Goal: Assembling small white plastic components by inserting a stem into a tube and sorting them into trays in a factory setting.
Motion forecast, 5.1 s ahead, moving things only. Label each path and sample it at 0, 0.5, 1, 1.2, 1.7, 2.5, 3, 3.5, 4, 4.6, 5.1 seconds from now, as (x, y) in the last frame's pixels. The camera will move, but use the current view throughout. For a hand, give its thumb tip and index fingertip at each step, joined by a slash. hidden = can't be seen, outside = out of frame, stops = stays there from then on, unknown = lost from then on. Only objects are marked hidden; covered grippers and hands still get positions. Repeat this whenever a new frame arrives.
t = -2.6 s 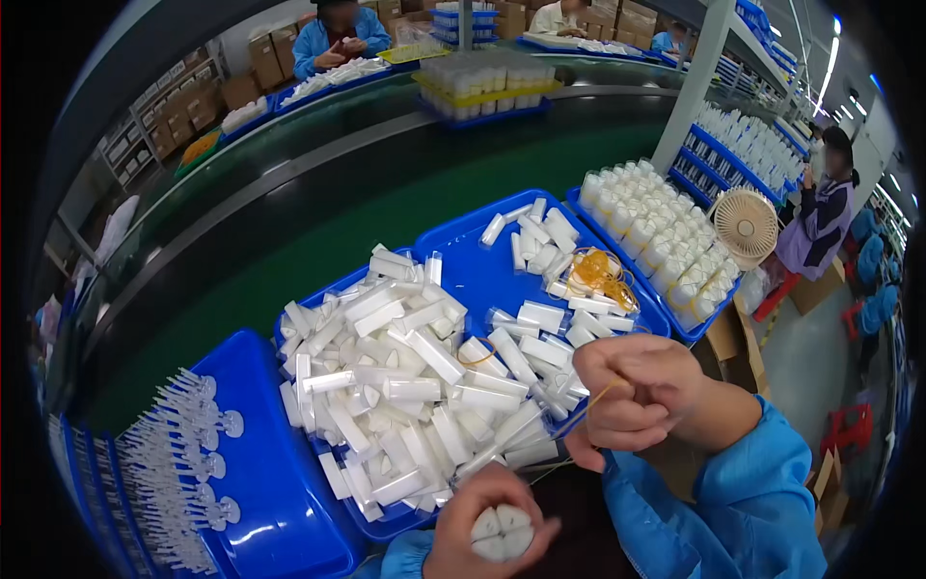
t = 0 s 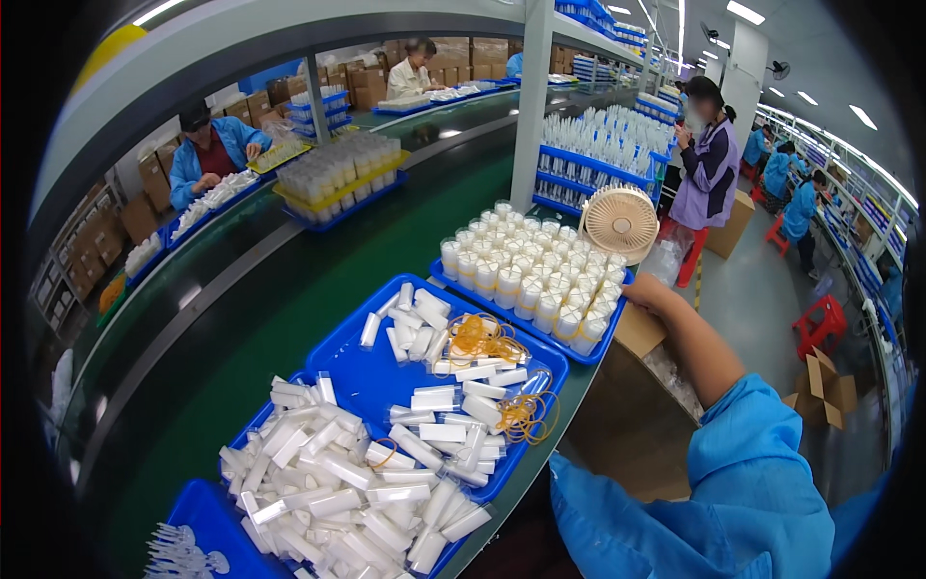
blue tray of white tube bundles: (532, 282) (530, 273) (545, 274) (564, 271) (524, 323) (486, 377) (493, 371) (476, 358) (440, 251) (333, 144) (331, 143)
right hand: (617, 287)/(636, 306) (621, 265)/(618, 265) (632, 279)/(629, 267) (654, 278)/(652, 267) (673, 300)/(659, 276) (636, 311)/(618, 298) (634, 283)/(617, 278) (667, 341)/(608, 293) (644, 230)/(575, 203) (428, 101)/(422, 105) (405, 112)/(403, 112)

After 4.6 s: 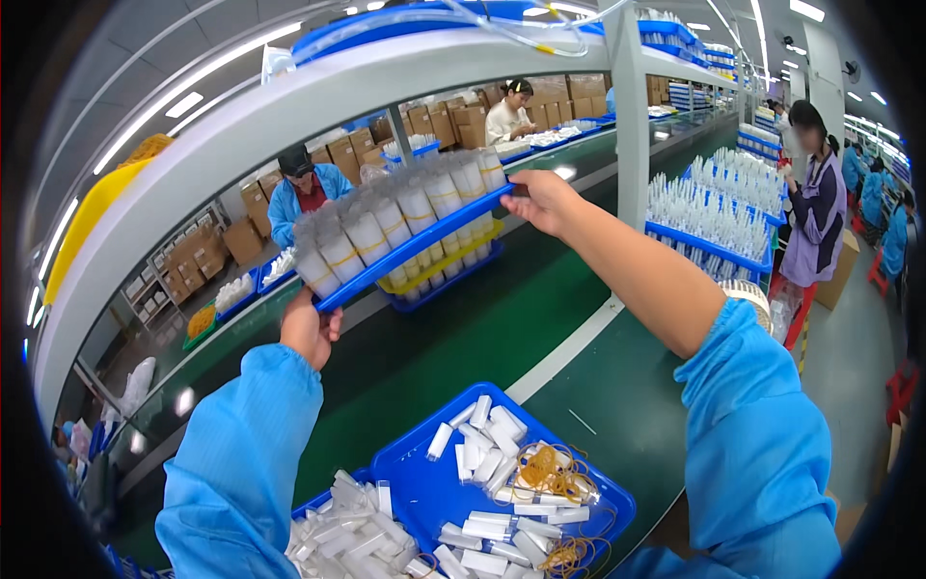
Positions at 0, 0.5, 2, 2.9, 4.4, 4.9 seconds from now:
blue tray of white tube bundles: (405, 229) (414, 214) (420, 222) (425, 222) (429, 225) (429, 238)
yellow tray of white tube bundles: (446, 256) (446, 256) (446, 256) (431, 265) (458, 261) (463, 272)
blue tray of white tube bundles: (451, 282) (451, 282) (451, 282) (444, 278) (447, 288) (454, 303)
left hand: (309, 280)/(329, 291) (350, 242)/(363, 255) (361, 252)/(375, 255) (417, 318)/(415, 296) (402, 310)/(402, 310) (405, 329)/(404, 327)
right hand: (511, 174)/(506, 178) (494, 177)/(491, 176) (476, 198)/(478, 197) (461, 203)/(461, 202) (455, 221)/(483, 212) (458, 240)/(490, 228)

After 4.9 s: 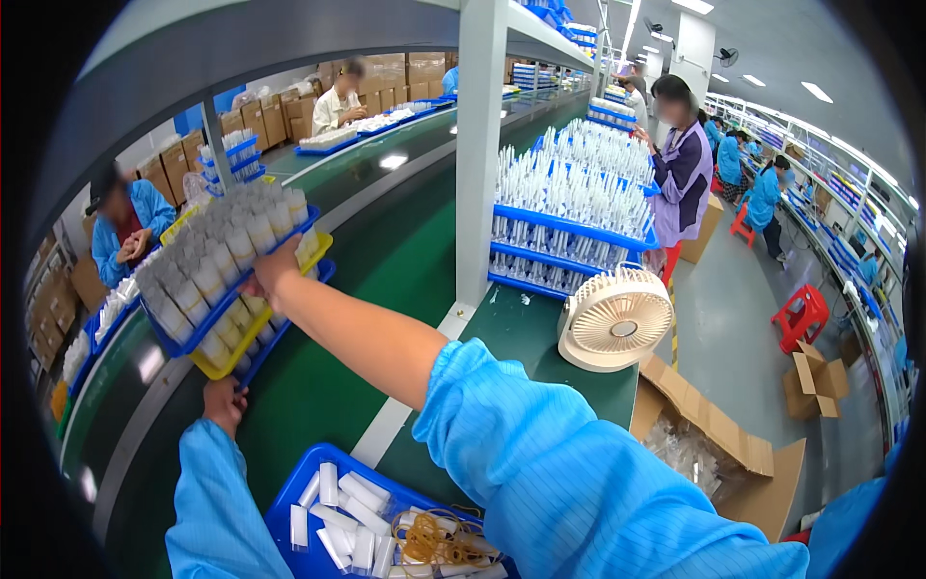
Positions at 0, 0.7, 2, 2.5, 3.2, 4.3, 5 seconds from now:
blue tray of white tube bundles: (229, 265) (235, 312) (264, 304) (275, 279) (302, 255) (356, 205) (350, 191)
yellow tray of white tube bundles: (253, 321) (288, 369) (332, 345) (350, 318) (363, 300) (384, 256) (375, 236)
blue tray of white tube bundles: (269, 345) (306, 386) (334, 388) (334, 386) (350, 353) (372, 298) (367, 272)
left hand: (232, 379)/(231, 376) (267, 426)/(265, 422) (285, 426)/(254, 410) (245, 349)/(262, 350) (267, 317)/(281, 331) unknown
right hand: (261, 263)/(299, 239) (286, 302)/(338, 272) (342, 345)/(381, 316) (335, 355)/(374, 314) (358, 332)/(374, 299) (388, 273)/(436, 270) (380, 252)/(413, 248)

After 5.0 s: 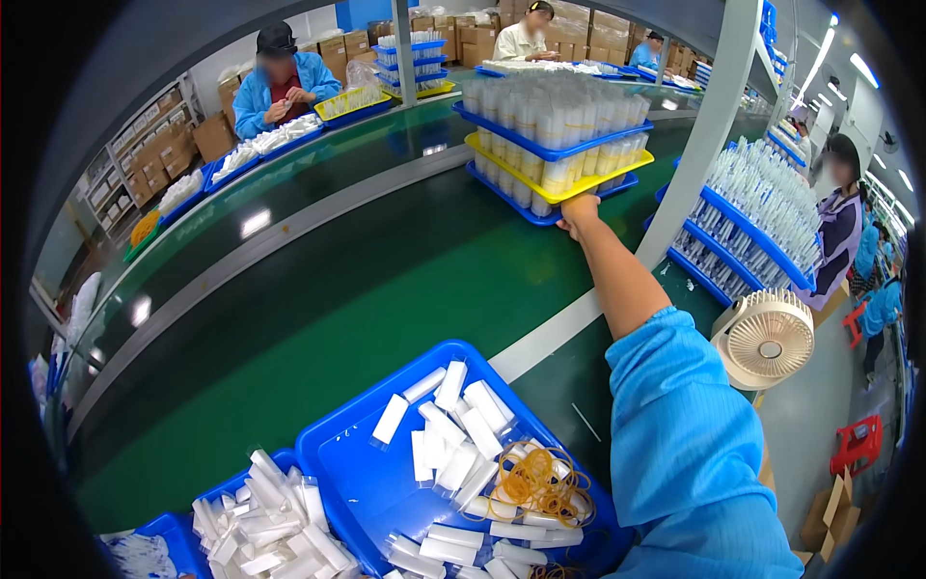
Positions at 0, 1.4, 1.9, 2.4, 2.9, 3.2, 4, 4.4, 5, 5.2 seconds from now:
blue tray of white tube bundles: (554, 116) (652, 109) stops
yellow tray of white tube bundles: (557, 169) (643, 159) stops
blue tray of white tube bundles: (538, 200) (634, 196) stops
left hand: outside outside (180, 556)/(170, 546) outside outside outside outside outside outside outside
right hand: (560, 186)/(589, 195) (464, 447)/(445, 412) outside outside outside outside outside outside outside (468, 532)/(454, 517)

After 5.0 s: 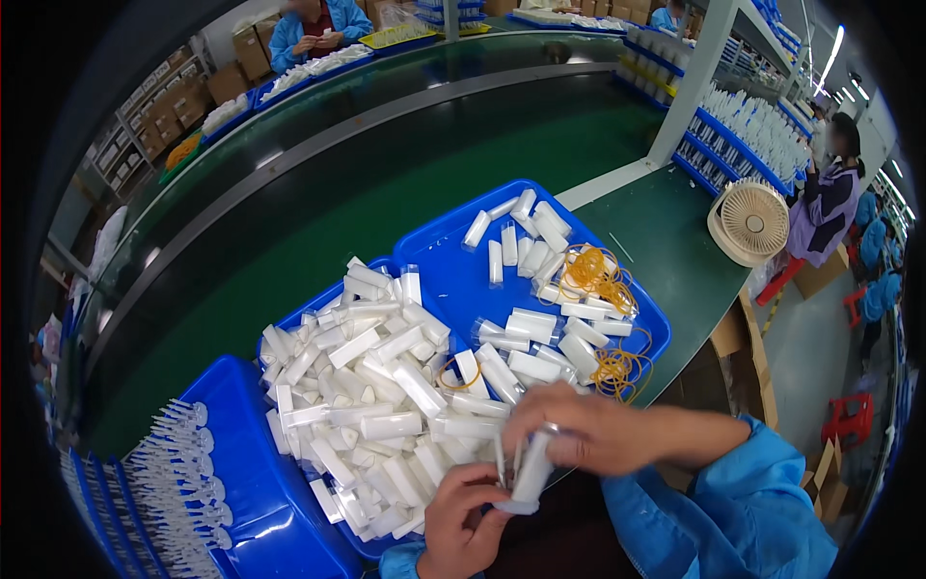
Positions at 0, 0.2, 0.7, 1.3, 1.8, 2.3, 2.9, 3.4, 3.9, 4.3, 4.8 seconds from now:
white pronged stem base: (514, 495) (490, 494) (497, 499) (518, 502) (534, 515) (486, 507) (485, 491) (495, 491) (515, 521) (502, 512) (474, 510)
white plastic tube: (534, 468) (506, 457) (523, 464) (549, 477) (562, 515) (514, 469) (513, 468) (521, 468) (545, 484) (528, 484) (462, 463)
white plastic tube: hidden hidden (516, 334) (548, 418) (569, 478) (493, 471) (491, 463) (500, 461) (511, 477) (499, 465) (467, 466)
white plastic tube: hidden hidden hidden hidden hidden hidden (498, 337) (511, 404) (536, 439) (527, 460) (486, 466)
left hand: (509, 504)/(500, 492) (494, 504)/(477, 489) (500, 513)/(495, 498) (513, 514)/(515, 504) (524, 544)/(533, 541) (487, 516)/(473, 501) (499, 514)/(493, 507) (508, 511)/(507, 506) (519, 522)/(505, 515) (509, 519)/(481, 502) (484, 519)/(467, 508)
right hand: (538, 455)/(517, 441) (544, 314)/(530, 305) (526, 345)/(513, 326) (551, 430)/(535, 418) (587, 494)/(558, 477) (504, 405)/(460, 375) (485, 337)/(471, 304) (509, 404)/(500, 391) (536, 421)/(530, 421) (528, 457)/(516, 445) (487, 237)/(469, 227)

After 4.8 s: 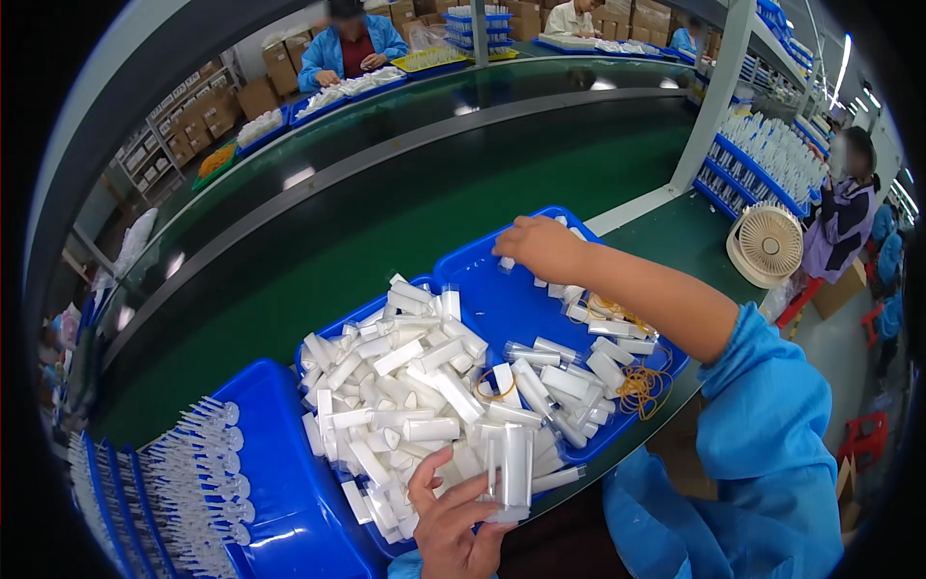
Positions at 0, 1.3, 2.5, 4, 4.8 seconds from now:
white pronged stem base: (505, 507) (535, 517) (535, 570) (460, 518) (445, 538)
white plastic tube: (496, 463) (519, 475) hidden hidden hidden
white plastic tube: (501, 466) (530, 477) hidden hidden hidden
white plastic tube: (518, 466) (559, 477) hidden hidden hidden
white plastic tube: (509, 258) (552, 431) (530, 542) hidden hidden
yellow rubber band: (495, 382) (495, 382) (495, 382) (481, 353) (449, 430)
left hand: (514, 515)/(498, 505) (535, 523)/(544, 518) (530, 554)/(442, 478) (523, 512)/(491, 499) (494, 538)/(390, 467)
right hand: (519, 262)/(502, 253) (551, 422)/(506, 382) (557, 556)/(506, 526) (500, 350)/(498, 345) (502, 352)/(477, 423)

